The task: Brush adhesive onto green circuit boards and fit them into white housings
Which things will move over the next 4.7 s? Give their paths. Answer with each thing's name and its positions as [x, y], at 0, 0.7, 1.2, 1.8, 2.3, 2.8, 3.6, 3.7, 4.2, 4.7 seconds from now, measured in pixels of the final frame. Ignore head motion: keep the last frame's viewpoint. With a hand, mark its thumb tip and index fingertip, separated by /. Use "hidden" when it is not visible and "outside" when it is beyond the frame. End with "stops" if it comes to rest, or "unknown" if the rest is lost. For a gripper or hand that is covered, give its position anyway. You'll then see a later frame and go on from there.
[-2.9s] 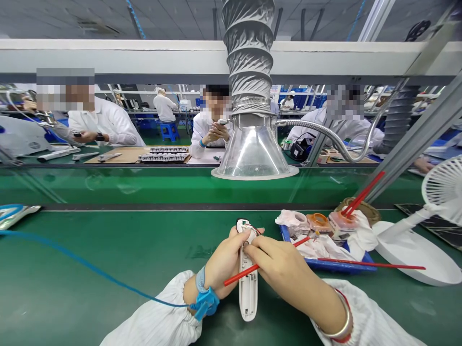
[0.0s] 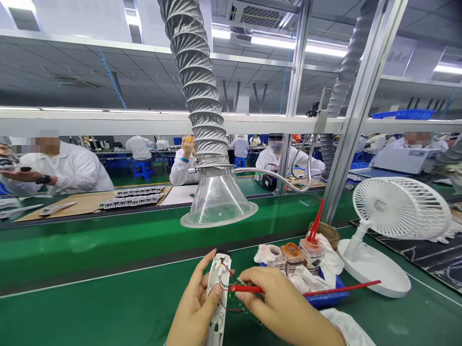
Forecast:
white plastic housing: [218, 303] [218, 303] [214, 303] [204, 287] [201, 289] [194, 289] [121, 279] [125, 283] [188, 303] [198, 271]
green circuit board with display: [248, 298] [247, 298] [245, 295] [235, 279] [234, 280] [229, 278] [163, 253] [169, 258] [226, 308] [220, 312]
red-handled brush: [256, 289] [254, 289] [253, 286] [357, 242] [322, 278] [299, 277] [271, 300] stops
left hand: [222, 279]/[212, 251] [220, 280]/[214, 251] [219, 277]/[210, 249] [206, 267]/[207, 252] [205, 267]/[203, 248] [196, 265]/[197, 245] [120, 256]/[113, 231] [125, 261]/[120, 233] [193, 278]/[203, 262] [189, 286]/[214, 256]
right hand: [242, 291]/[247, 300] [241, 289]/[242, 300] [239, 289]/[236, 294] [373, 219]/[358, 232] [323, 267]/[321, 267] [310, 261]/[305, 260] [270, 237]/[265, 233] [258, 238]/[255, 234] [225, 281]/[222, 296] [210, 317]/[216, 289]

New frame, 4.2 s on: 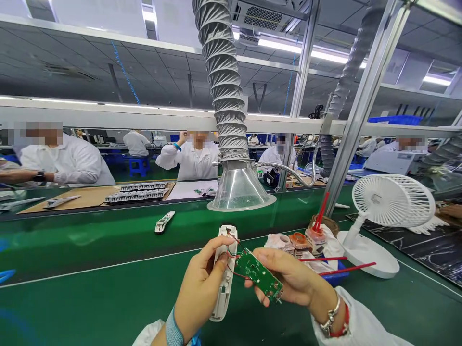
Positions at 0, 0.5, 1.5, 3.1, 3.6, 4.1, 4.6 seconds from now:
white plastic housing: [224, 273] [227, 250] [233, 253] [230, 253] stops
green circuit board with display: [259, 275] [252, 279] [245, 269] [236, 257] stops
clear fume extractor hood: [240, 189] [240, 189] [240, 189] [249, 107] [255, 90] [244, 111] [241, 127]
left hand: [226, 254]/[232, 241] [220, 262]/[241, 237] [230, 260]/[245, 243] [233, 248]/[234, 238] [234, 248]/[234, 238] [236, 248]/[234, 239] [237, 248]/[236, 237]
right hand: [257, 254]/[252, 268] [247, 282]/[244, 264] [240, 261]/[243, 254] [278, 127]/[270, 103] [281, 108]/[278, 78] [270, 129]/[265, 107] [261, 140]/[257, 125]

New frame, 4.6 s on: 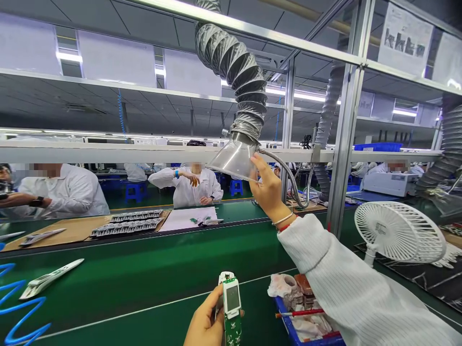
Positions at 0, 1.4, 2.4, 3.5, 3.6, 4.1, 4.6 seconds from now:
white plastic housing: [225, 308] [225, 325] [236, 333] [238, 328] [238, 329] [239, 334] [218, 322]
green circuit board with display: [232, 310] [233, 307] [240, 313] [241, 312] [242, 314] [240, 314] [215, 301]
left hand: [234, 300]/[234, 283] [224, 304]/[235, 279] [232, 309]/[226, 273] [228, 307]/[218, 276] unknown
right hand: [255, 172]/[250, 159] [233, 318]/[234, 281] [237, 314]/[236, 280] [240, 313]/[240, 278] [239, 312]/[240, 279] [243, 312]/[241, 287] [303, 296]/[306, 303]

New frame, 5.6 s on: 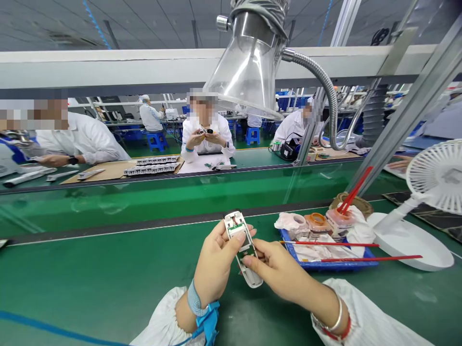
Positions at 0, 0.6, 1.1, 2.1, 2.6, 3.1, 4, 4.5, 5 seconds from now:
white plastic housing: [243, 250] [247, 269] [250, 275] [243, 259] [244, 269] [246, 271] [243, 260] [247, 258] [247, 266]
green circuit board with display: [242, 244] [245, 259] [248, 262] [246, 270] [247, 282] [245, 262] [240, 247] [247, 255] [251, 262]
left hand: [245, 230]/[244, 220] [250, 240]/[243, 223] [251, 239]/[247, 225] [261, 277]/[250, 233] [264, 290]/[252, 244] [254, 237]/[245, 232] [249, 229]/[243, 224] [252, 251]/[246, 218] [260, 269]/[249, 224]
right hand: [243, 257]/[252, 266] [242, 274]/[238, 272] [242, 273]/[242, 275] [244, 283]/[248, 289] [247, 288]/[245, 291] [236, 266]/[239, 270] [234, 265]/[235, 256] [246, 266]/[248, 236] [262, 269]/[253, 252]

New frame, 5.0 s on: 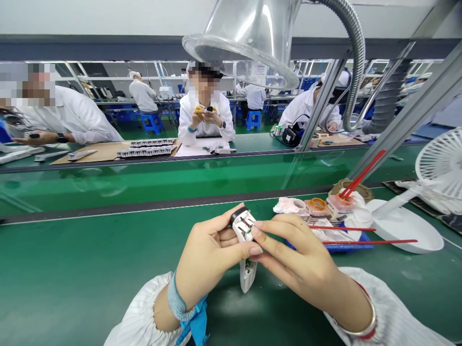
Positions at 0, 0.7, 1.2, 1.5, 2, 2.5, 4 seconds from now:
white plastic housing: [247, 249] [245, 256] [245, 257] [241, 234] [231, 216] [243, 241] [246, 249]
green circuit board with display: [251, 245] [252, 244] [251, 244] [249, 227] [256, 221] [261, 231] [259, 228]
left hand: [260, 252]/[250, 207] [253, 221]/[251, 205] [250, 214]/[253, 205] [246, 212]/[240, 199] [247, 215]/[237, 193] [245, 210]/[250, 204] [250, 237]/[255, 209]
right hand: [262, 252]/[253, 235] [255, 247]/[253, 223] [255, 244]/[252, 222] [246, 236]/[246, 212] [253, 232]/[252, 217] [259, 223]/[252, 217] [255, 225]/[255, 215]

